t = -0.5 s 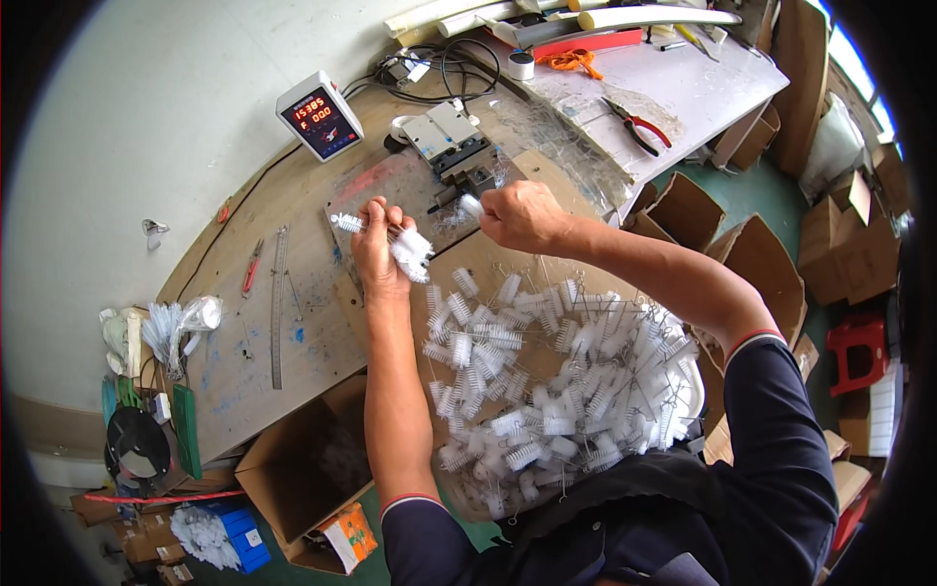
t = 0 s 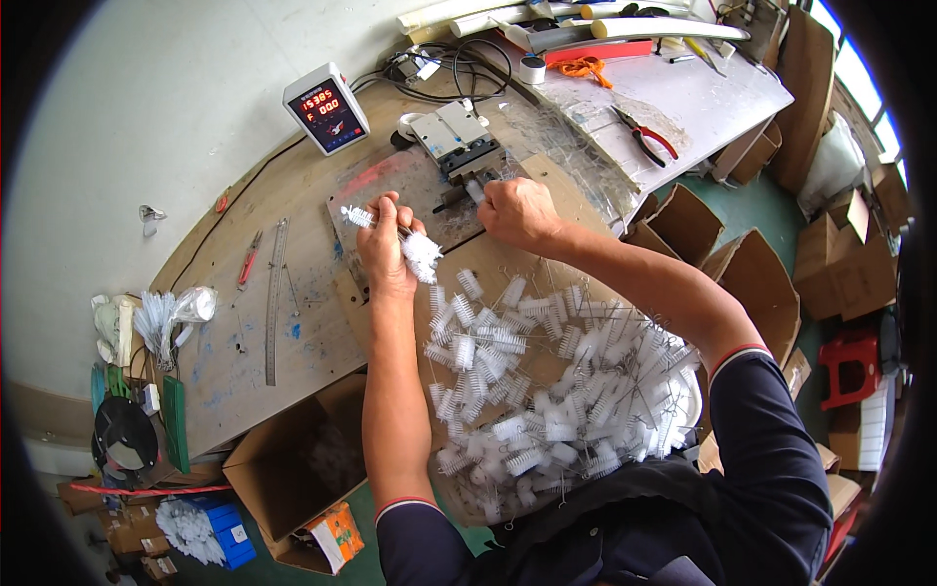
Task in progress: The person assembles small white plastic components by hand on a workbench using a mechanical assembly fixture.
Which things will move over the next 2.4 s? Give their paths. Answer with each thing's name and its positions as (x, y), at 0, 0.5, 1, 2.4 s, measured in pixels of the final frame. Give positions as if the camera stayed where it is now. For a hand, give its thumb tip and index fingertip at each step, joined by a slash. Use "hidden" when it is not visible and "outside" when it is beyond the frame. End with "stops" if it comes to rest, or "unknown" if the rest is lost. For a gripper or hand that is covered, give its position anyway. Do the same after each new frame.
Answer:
bunch of small white brushes: (419, 253) (424, 256) (434, 240) (406, 249)
small white wire-stem brush: (476, 190) (475, 189) (474, 211) hidden
left hand: (384, 197)/(394, 198) (394, 198)/(403, 200) (431, 202)/(428, 202) (362, 200)/(383, 209)
right hand: (488, 206)/(499, 211) (487, 202)/(498, 208) (485, 219)/(502, 218) (500, 228)/(502, 227)

